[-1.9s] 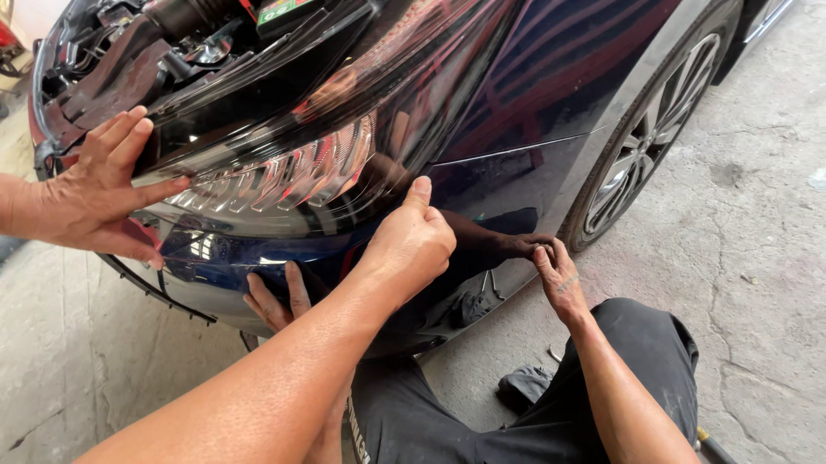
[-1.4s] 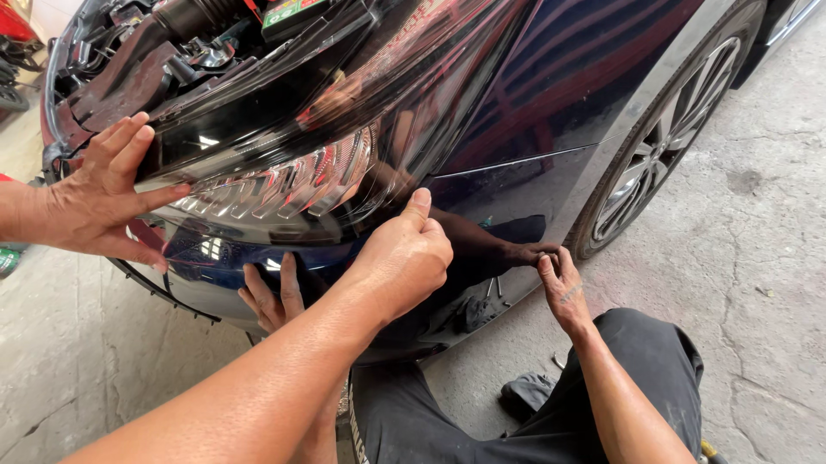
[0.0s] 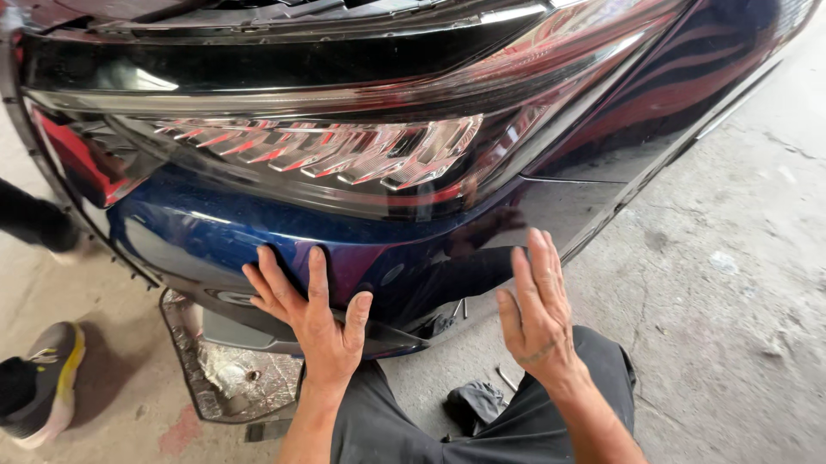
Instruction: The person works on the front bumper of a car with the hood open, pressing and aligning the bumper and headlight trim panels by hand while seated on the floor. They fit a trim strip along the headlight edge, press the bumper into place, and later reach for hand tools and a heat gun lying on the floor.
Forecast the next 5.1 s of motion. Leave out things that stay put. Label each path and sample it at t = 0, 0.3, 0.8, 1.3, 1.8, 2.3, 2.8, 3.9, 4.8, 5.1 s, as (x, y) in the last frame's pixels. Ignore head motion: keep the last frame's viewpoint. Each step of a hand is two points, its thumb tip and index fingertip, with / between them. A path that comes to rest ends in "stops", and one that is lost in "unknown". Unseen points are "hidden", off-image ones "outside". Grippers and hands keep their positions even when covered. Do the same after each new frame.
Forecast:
dark blue car front bumper: (355, 271) (359, 258) (287, 253) (299, 261) (302, 261) (261, 259) (274, 213) stops
left hand: (368, 294)/(318, 251) (347, 278)/(333, 240) (361, 264)/(341, 229) (191, 203)/(163, 176) (235, 212)/(210, 184) (266, 238)/(233, 216) outside outside outside outside
right hand: (505, 289)/(520, 252) (514, 267)/(505, 215) (511, 260)/(523, 210) (553, 222)/(572, 183) (485, 215)/(492, 176) (468, 275)/(463, 215) (504, 291)/(494, 269) outside outside outside

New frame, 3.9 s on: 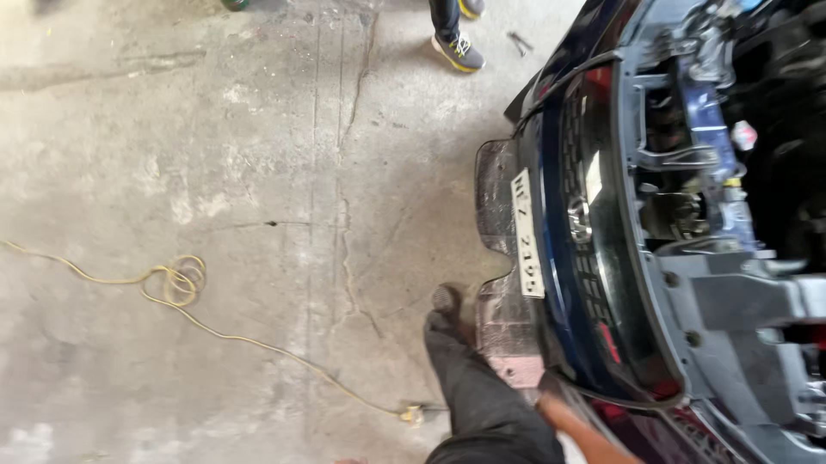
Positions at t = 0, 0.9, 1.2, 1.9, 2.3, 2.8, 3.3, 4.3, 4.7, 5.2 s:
dark blue car front bumper: (555, 238) (555, 238) (555, 238) (555, 238) (555, 238) outside outside outside stops
left hand: (389, 439)/(381, 449) (371, 209)/(365, 228) (357, 136)/(342, 151) (405, 32)/(404, 48) outside outside outside stops
right hand: (520, 401)/(520, 391) (525, 215)/(525, 226) (528, 115)/(525, 114) outside outside outside outside outside stops

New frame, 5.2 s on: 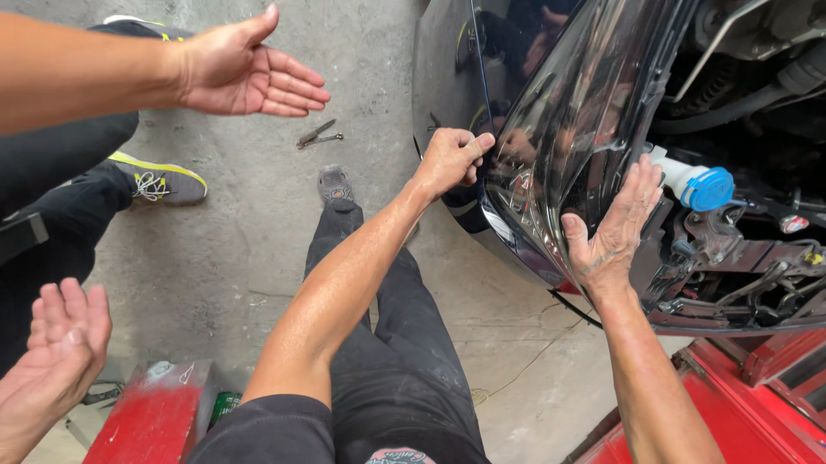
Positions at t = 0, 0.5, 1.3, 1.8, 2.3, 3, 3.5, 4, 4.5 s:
dark blue car front bumper: (483, 226) (473, 217) (478, 213) (486, 215) (515, 203) (512, 193) (514, 192) (507, 198) (508, 198)
left hand: (493, 132)/(477, 162) (489, 131)/(475, 159) (484, 131)/(473, 155) (443, 189)/(473, 197) (427, 179)/(450, 172) (425, 179)/(447, 164) (467, 144)/(461, 159) (506, 105)/(479, 136) (499, 110)/(483, 134)
right hand: (563, 216)/(640, 166) (559, 216)/(631, 164) (565, 214)/(638, 158) (570, 216)/(651, 166) (573, 212)/(655, 158) (573, 202)/(659, 147) (572, 200)/(658, 145) (573, 196)/(653, 148) (574, 193)/(656, 143)

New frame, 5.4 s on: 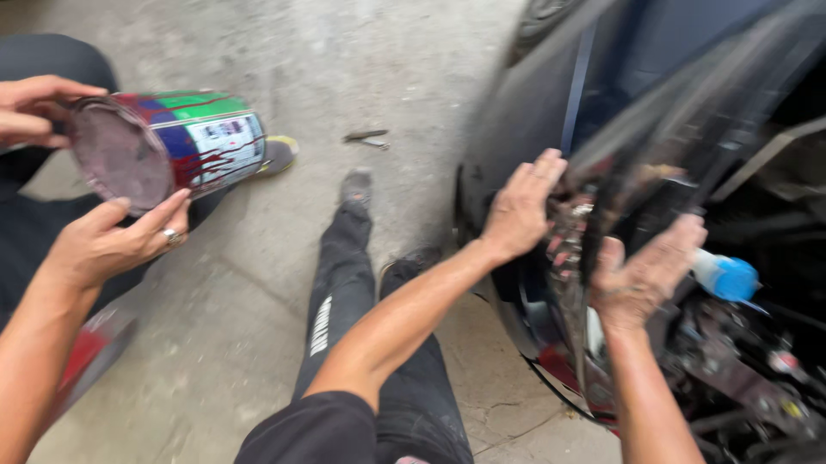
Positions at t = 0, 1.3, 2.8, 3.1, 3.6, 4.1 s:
dark blue car front bumper: (506, 284) (517, 273) (518, 254) (509, 264) (551, 401) (551, 401)
left hand: (545, 202)/(562, 156) (552, 155)/(532, 174) (566, 159)/(539, 177) (557, 173)/(535, 195) (327, 285)/(323, 281) (315, 302)/(311, 293)
right hand: (608, 237)/(690, 217) (599, 243)/(680, 225) (602, 250)/(683, 232) (607, 248)/(690, 230) (610, 244)/(691, 227) (380, 411)/(397, 388)

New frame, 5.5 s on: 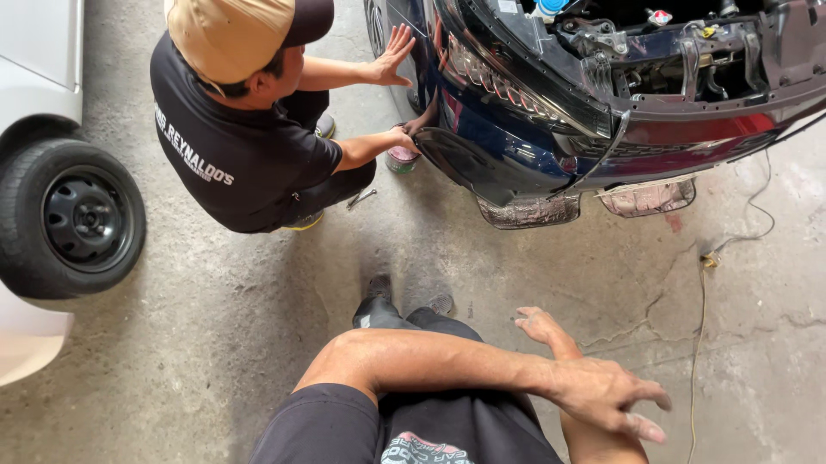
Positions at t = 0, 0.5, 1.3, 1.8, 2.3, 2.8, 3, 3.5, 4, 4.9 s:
left hand: (659, 442)/(670, 412) outside/(659, 439) outside/(687, 448) outside outside outside outside outside outside (457, 326)/(465, 314)
right hand: (505, 317)/(508, 300) (506, 315)/(512, 298) (514, 321)/(519, 305) (509, 326)/(515, 309) (505, 329)/(511, 311) (501, 330)/(505, 312) (499, 333)/(503, 314) (491, 334)/(495, 316) (488, 326)/(491, 308) (485, 371)/(482, 360)

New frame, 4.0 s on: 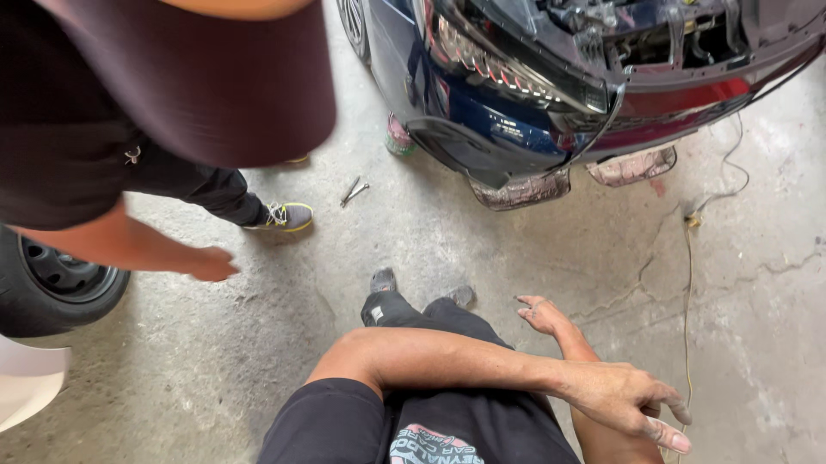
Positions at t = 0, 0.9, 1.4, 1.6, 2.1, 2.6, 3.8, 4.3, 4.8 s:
left hand: (676, 447)/(681, 421) (488, 310)/(491, 298) (494, 292)/(488, 282) (509, 276)/(502, 268) (592, 150)/(588, 128) (602, 122)/(600, 86) (608, 105)/(609, 84) (659, 121)/(666, 81) (667, 108)/(664, 75)
right hand: (508, 306)/(508, 289) (510, 350)/(503, 340) (529, 344)/(530, 338) (564, 345)/(560, 334) (607, 328)/(603, 321) (649, 297)/(645, 293) (690, 250)/(683, 244) (742, 281)/(733, 276) (750, 253)/(740, 249)

